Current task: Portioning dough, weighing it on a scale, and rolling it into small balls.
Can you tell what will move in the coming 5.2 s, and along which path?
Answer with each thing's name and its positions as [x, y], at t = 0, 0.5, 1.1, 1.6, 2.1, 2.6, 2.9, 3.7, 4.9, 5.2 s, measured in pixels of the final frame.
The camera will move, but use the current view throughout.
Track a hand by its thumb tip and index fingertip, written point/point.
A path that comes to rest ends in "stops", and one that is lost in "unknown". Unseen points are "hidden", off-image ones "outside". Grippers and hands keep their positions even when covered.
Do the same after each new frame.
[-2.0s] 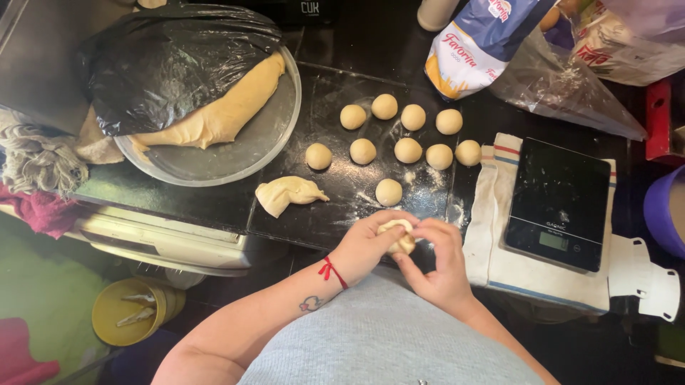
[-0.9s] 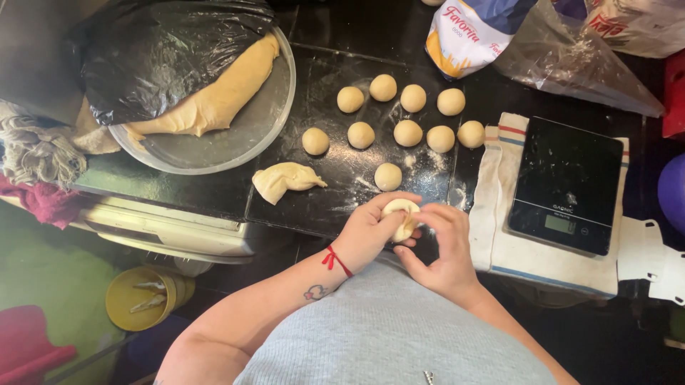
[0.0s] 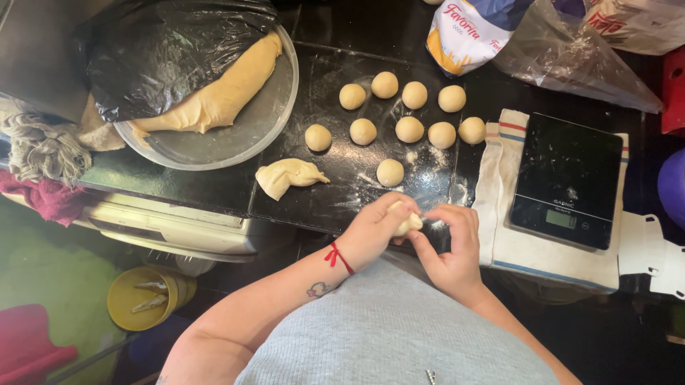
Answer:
dough ball: [406, 220] [401, 223] [403, 211] [413, 217] [419, 215] hidden hidden [450, 195] [441, 198] [444, 197]
left hand: [409, 205]/[420, 209] [403, 197]/[416, 211] [411, 193]/[424, 200] [419, 206]/[427, 175] [396, 232]/[398, 163] [345, 203]/[349, 173] [330, 198]/[337, 180] [344, 216]/[353, 204] [346, 211]/[354, 203] [348, 212]/[357, 205]
right hand: [414, 231]/[428, 215] [409, 233]/[419, 217] [411, 227]/[409, 197] [430, 216]/[408, 223] [429, 221]/[425, 201] [414, 201]/[417, 174] [421, 228]/[419, 204] [449, 194]/[455, 172] [428, 213]/[438, 183] [459, 216]/[473, 186]

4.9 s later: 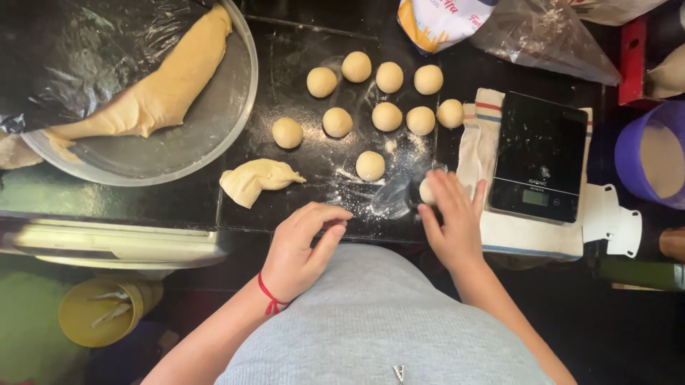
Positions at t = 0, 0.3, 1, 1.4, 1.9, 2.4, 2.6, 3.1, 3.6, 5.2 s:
irregular dough piece: [258, 180] [258, 180] [258, 180] [258, 180] [254, 182] [251, 192] [265, 201] [232, 197] [148, 206] [334, 195]
left hand: [341, 225]/[349, 215] [344, 226]/[353, 217] [339, 230]/[350, 221] [222, 196]/[210, 175] [266, 200]/[238, 169] [263, 204]/[253, 184] [268, 210]/[274, 199] [232, 207]/[238, 192] [156, 216]/[155, 198] [327, 196]/[321, 172]
right hand: [418, 207]/[427, 175] [449, 208]/[463, 177] [422, 203]/[423, 168] [467, 185]/[469, 163] [271, 203]/[249, 161] [269, 201]/[278, 188] [289, 199]/[300, 193] [299, 194]/[310, 192] [303, 192]/[299, 179] unknown

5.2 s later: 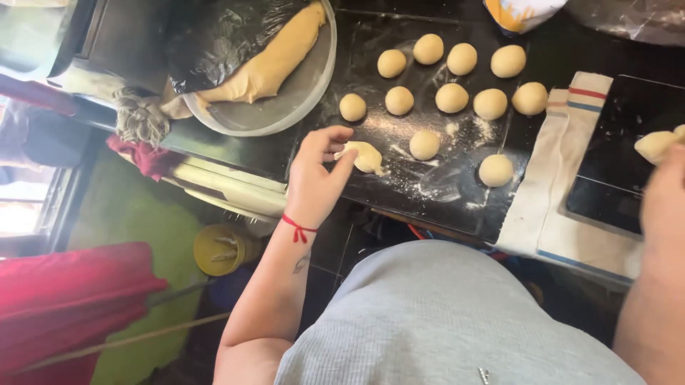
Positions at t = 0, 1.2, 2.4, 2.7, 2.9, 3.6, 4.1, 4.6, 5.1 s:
irregular dough piece: [364, 156] [410, 158] [448, 209] [448, 209] [443, 201] [422, 186] [444, 189] [463, 202] [477, 225]
left hand: [355, 155]/[354, 133] [422, 160]/[417, 142] [459, 213]/[460, 193] [457, 213]/[461, 189] [453, 209]/[451, 187] [430, 192]/[427, 170] [446, 187]/[450, 181] [470, 205]/[470, 187] [495, 242]/[490, 214]

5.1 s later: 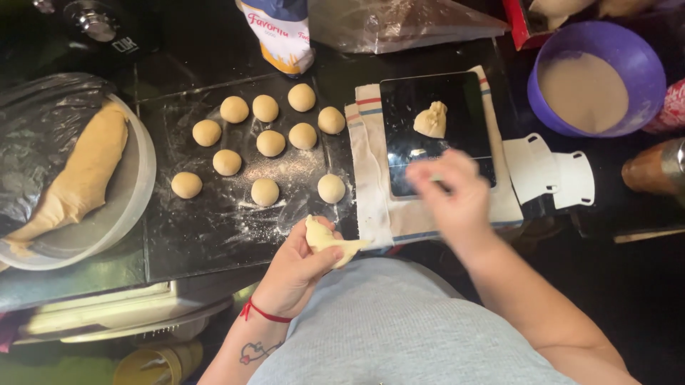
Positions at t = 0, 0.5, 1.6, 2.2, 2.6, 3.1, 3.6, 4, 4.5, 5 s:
dough ball: [264, 192] [264, 192] [264, 192] [264, 192] [264, 192] [264, 192] [264, 192] [224, 210] [173, 232] [182, 227]
irregular dough piece: [330, 242] [298, 260] [56, 226] [92, 223] [98, 223] stops
small dough lump: [430, 121] [430, 121] [430, 121] [432, 120] [371, 163] [248, 231] [298, 221] [295, 208] [239, 239] [258, 224]
left hand: [341, 252]/[331, 228] [304, 268]/[296, 249] [70, 235]/[36, 219] [85, 220]/[72, 212] [102, 242]/[97, 228] [126, 258]/[124, 242] [227, 224]/[227, 198] [269, 197]/[275, 187] [188, 247]/[178, 215] [200, 235]/[190, 203]
right hand: [411, 178]/[409, 174] [432, 117]/[430, 116] [509, 109]/[506, 112] [421, 125]/[440, 106] [383, 169]/[380, 155] [250, 244]/[245, 225] [303, 236]/[301, 215] [299, 215]/[297, 198] [251, 245]/[239, 234] [268, 223]/[265, 201]

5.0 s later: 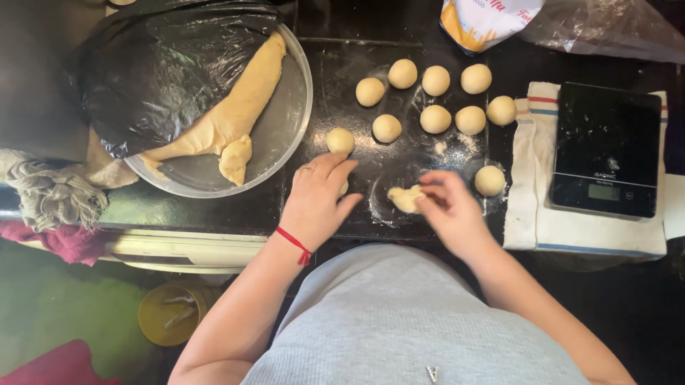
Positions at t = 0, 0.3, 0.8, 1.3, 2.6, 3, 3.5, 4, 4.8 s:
small dough lump: [407, 199] [420, 210] [425, 194] [430, 187] [416, 195] [400, 191] [393, 195] [401, 200] [419, 192]
left hand: [357, 199]/[358, 164] [429, 226]/[422, 181] [421, 189]/[417, 180] [427, 186]/[431, 176] [419, 183]/[426, 180] [403, 180]/[409, 176] [396, 192]/[399, 178] [415, 205]/[410, 187] [410, 198]/[396, 182]
right hand: [420, 201]/[422, 178] [438, 197]/[431, 192] [435, 208]/[437, 184] [443, 208]/[445, 196] [458, 195]/[455, 196] [439, 189]/[434, 187] [431, 193]/[430, 192] [412, 213]/[420, 190] [436, 207]/[437, 183]

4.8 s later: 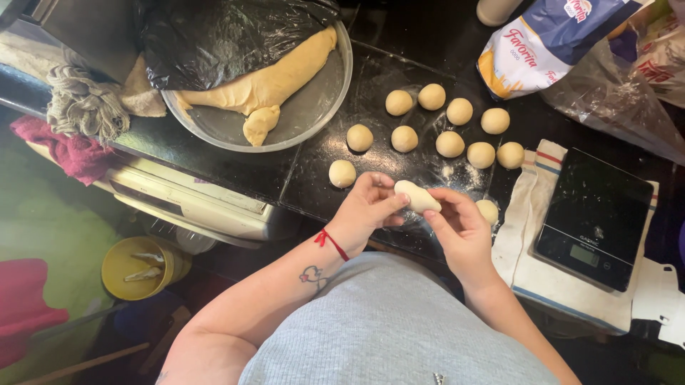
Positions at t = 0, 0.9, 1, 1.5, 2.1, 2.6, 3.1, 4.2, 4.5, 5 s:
small dough lump: [416, 198] [410, 209] [408, 210] [424, 191] [417, 203] [408, 215] [400, 222] [419, 211] [421, 223] hidden
left hand: [407, 197]/[399, 183] [415, 198]/[423, 191] [411, 195]/[421, 186] [421, 198]/[417, 183] [418, 197]/[426, 193] [410, 197]/[422, 195] [407, 198]/[418, 214] [419, 196]/[437, 163] [427, 207]/[444, 203] [372, 188]/[377, 203]
right hand: [429, 213]/[436, 192] [412, 219]/[426, 195] [409, 223]/[418, 196] [434, 209]/[441, 193] [423, 217]/[427, 203] [416, 226]/[419, 211] [411, 227]/[415, 214] [431, 216]/[416, 203] [440, 214]/[415, 212] [391, 231]/[396, 206]

